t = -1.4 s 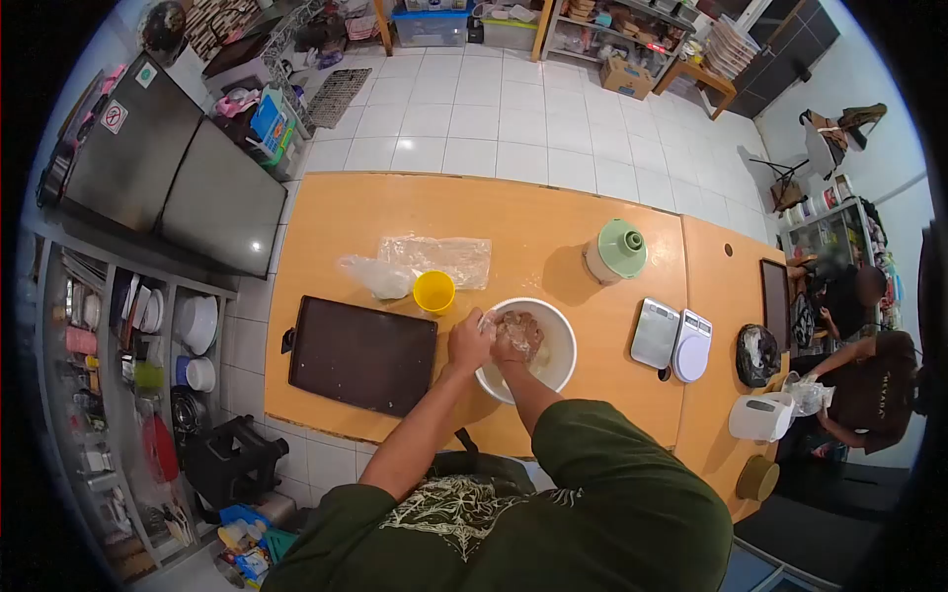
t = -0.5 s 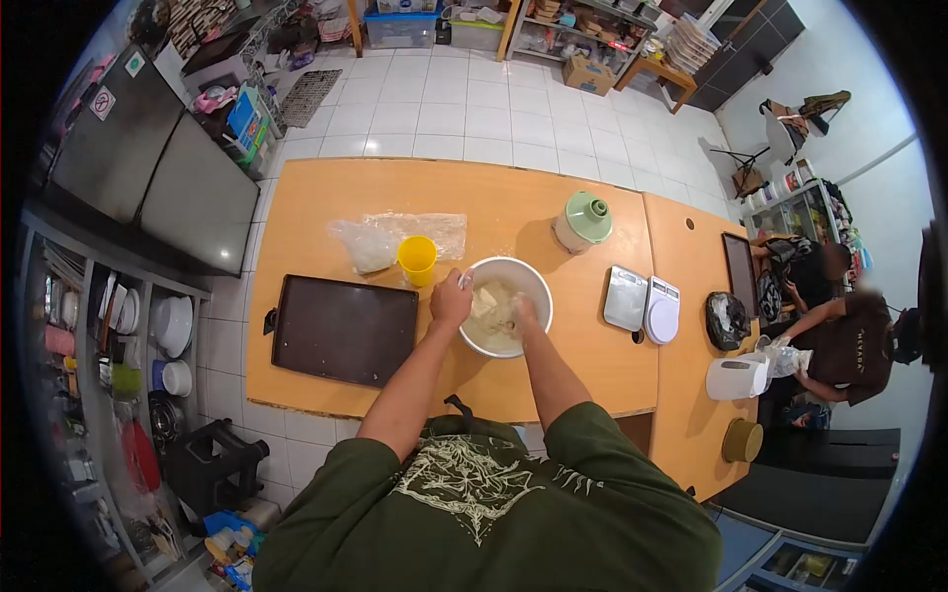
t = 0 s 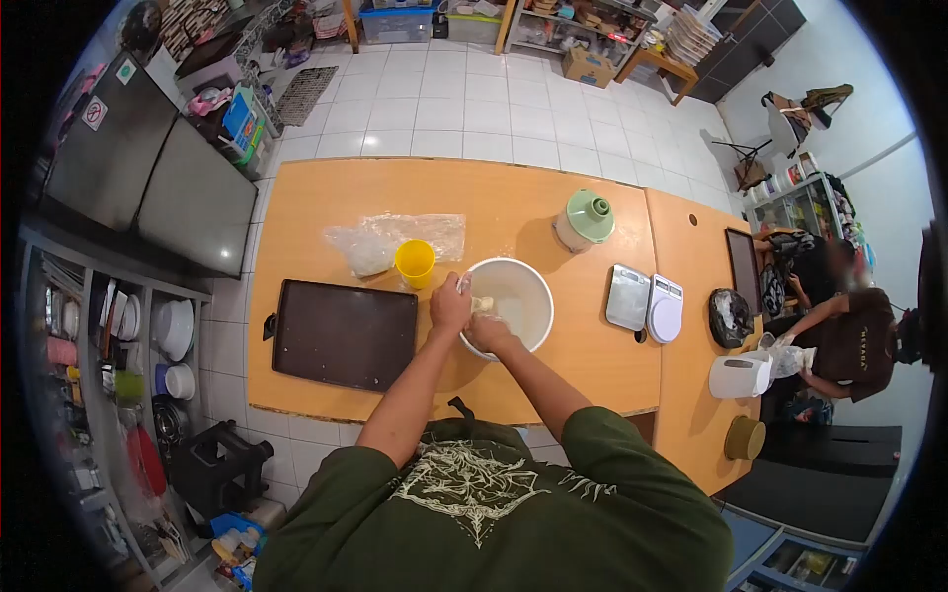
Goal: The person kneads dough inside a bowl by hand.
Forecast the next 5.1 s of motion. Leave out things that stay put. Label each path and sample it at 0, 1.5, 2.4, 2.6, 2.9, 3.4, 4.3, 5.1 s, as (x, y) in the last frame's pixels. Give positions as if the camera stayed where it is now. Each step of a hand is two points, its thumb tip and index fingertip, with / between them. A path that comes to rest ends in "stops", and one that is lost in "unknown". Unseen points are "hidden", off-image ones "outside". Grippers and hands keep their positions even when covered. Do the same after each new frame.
right hand: (463, 325)/(476, 325) (503, 272)/(497, 276) (468, 345)/(472, 349) (462, 328)/(468, 329) (466, 305)/(466, 318) (484, 307)/(480, 309) (479, 330)/(478, 317) (462, 333)/(474, 337)

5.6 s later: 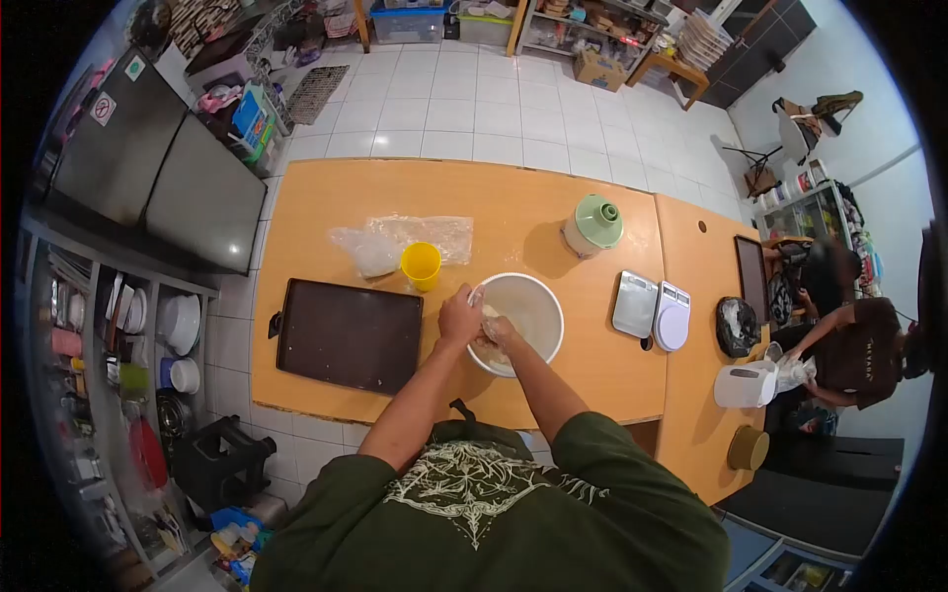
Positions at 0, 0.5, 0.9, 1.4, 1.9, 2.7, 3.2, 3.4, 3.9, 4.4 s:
right hand: (475, 313)/(471, 321) (508, 324)/(511, 321) (489, 332)/(491, 327) (466, 332)/(474, 328) (486, 300)/(479, 319) (476, 341)/(475, 329) (496, 347)/(497, 342) (478, 337)/(486, 335) (494, 288)/(488, 294) (511, 290)/(501, 292)

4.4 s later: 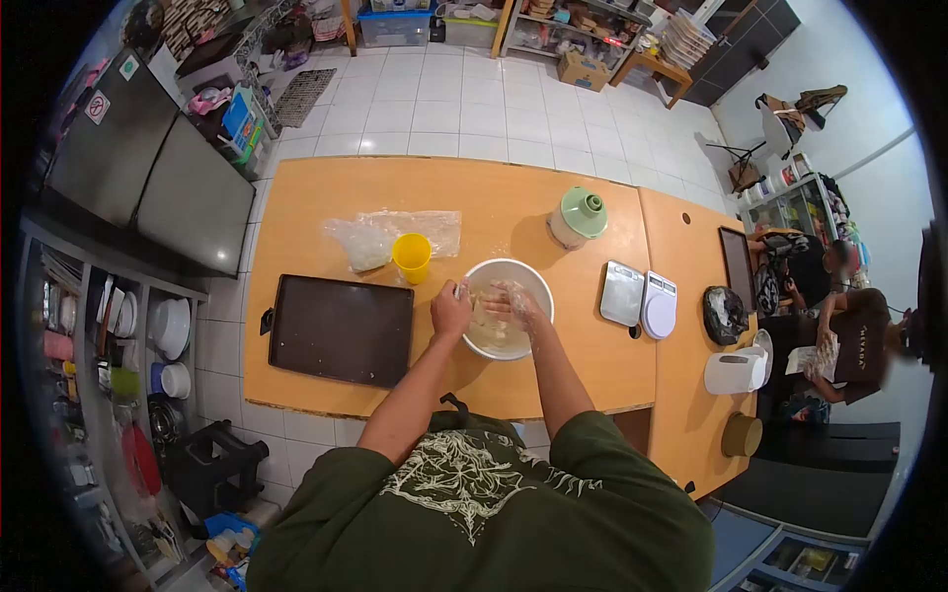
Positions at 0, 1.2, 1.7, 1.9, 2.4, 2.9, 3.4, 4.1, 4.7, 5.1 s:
pale dough lump: (493, 314) (478, 311) (482, 303) (485, 309) (479, 314) (477, 308) (488, 324) (485, 304) (468, 310) (470, 315)
right hand: (500, 279)/(490, 282) (479, 278)/(475, 280) (499, 274)/(494, 274) (496, 293)/(492, 298) (463, 293)/(467, 307) (490, 275)/(480, 275) (497, 286)/(485, 289) (500, 288)/(507, 291) (457, 324)/(465, 320) (465, 336)/(470, 332)

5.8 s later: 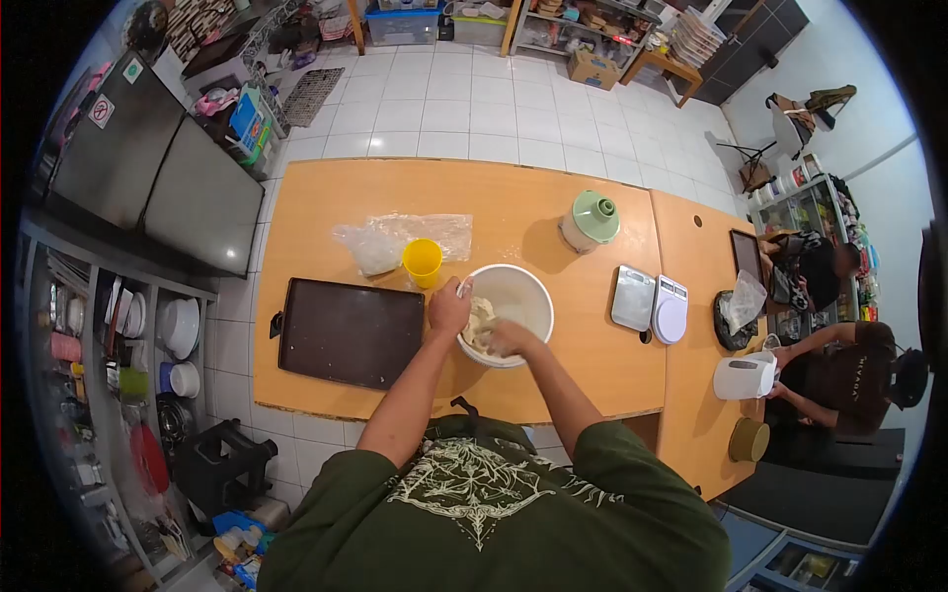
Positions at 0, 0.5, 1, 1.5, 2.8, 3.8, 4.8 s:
right hand: (486, 340)/(488, 342) (473, 290)/(466, 302) (501, 349)/(500, 343) (474, 330)/(482, 324) (489, 346)/(486, 336) (472, 326)/(477, 321) (474, 312)/(478, 313)

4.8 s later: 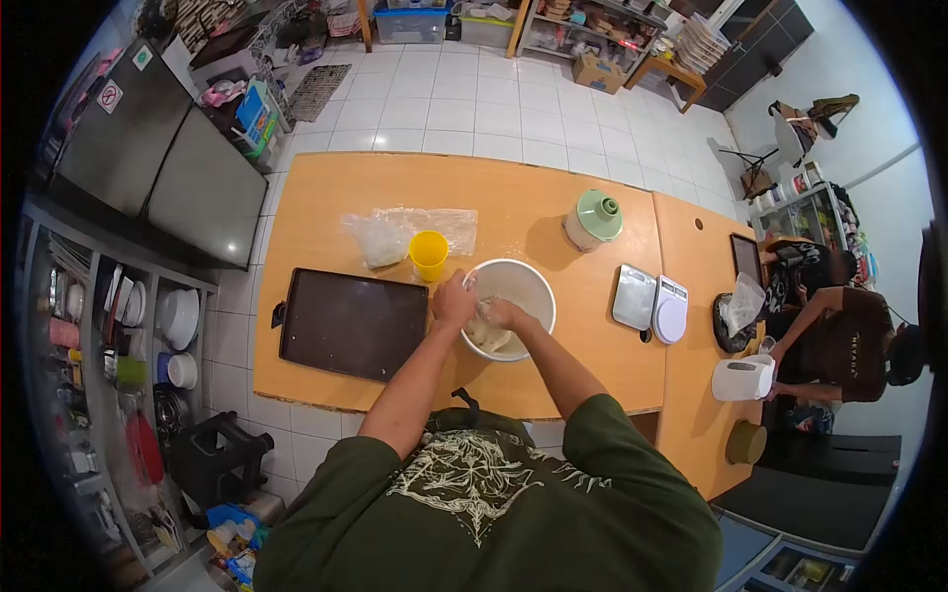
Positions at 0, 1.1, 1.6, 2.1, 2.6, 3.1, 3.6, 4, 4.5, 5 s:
pale dough lump: (487, 326) (483, 315) (490, 319) (489, 326) (487, 330) (488, 320) (486, 327) (516, 328) (514, 331) (504, 322)
right hand: (477, 306)/(481, 308) (476, 318)/(483, 311) (498, 301)/(494, 291) (485, 325)/(483, 315) (501, 335)/(502, 328) (484, 336)/(486, 333) (470, 311)/(470, 302) (499, 337)/(506, 325) (521, 337)/(515, 307) (503, 322)/(502, 294)

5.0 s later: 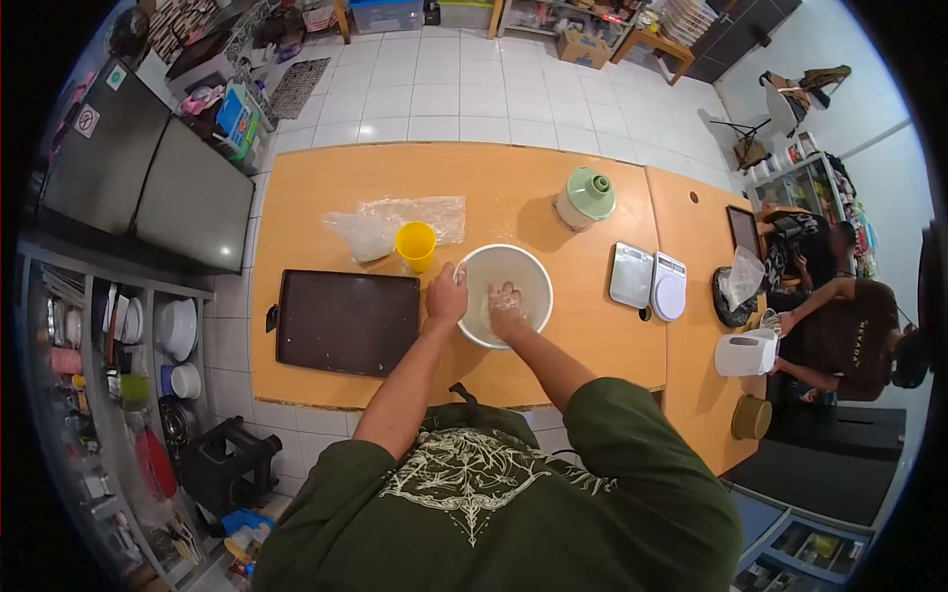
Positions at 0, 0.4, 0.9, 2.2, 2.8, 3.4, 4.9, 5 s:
pale dough lump: (499, 309) (497, 314) (495, 303) (487, 295) (484, 307) (483, 300) stops
right hand: (498, 309)/(495, 280) (502, 319)/(501, 294) (475, 298)/(485, 294) (470, 292)/(489, 271) (474, 296)/(472, 311) (474, 283)/(474, 299) (445, 302)/(449, 308) (444, 284)/(440, 291)

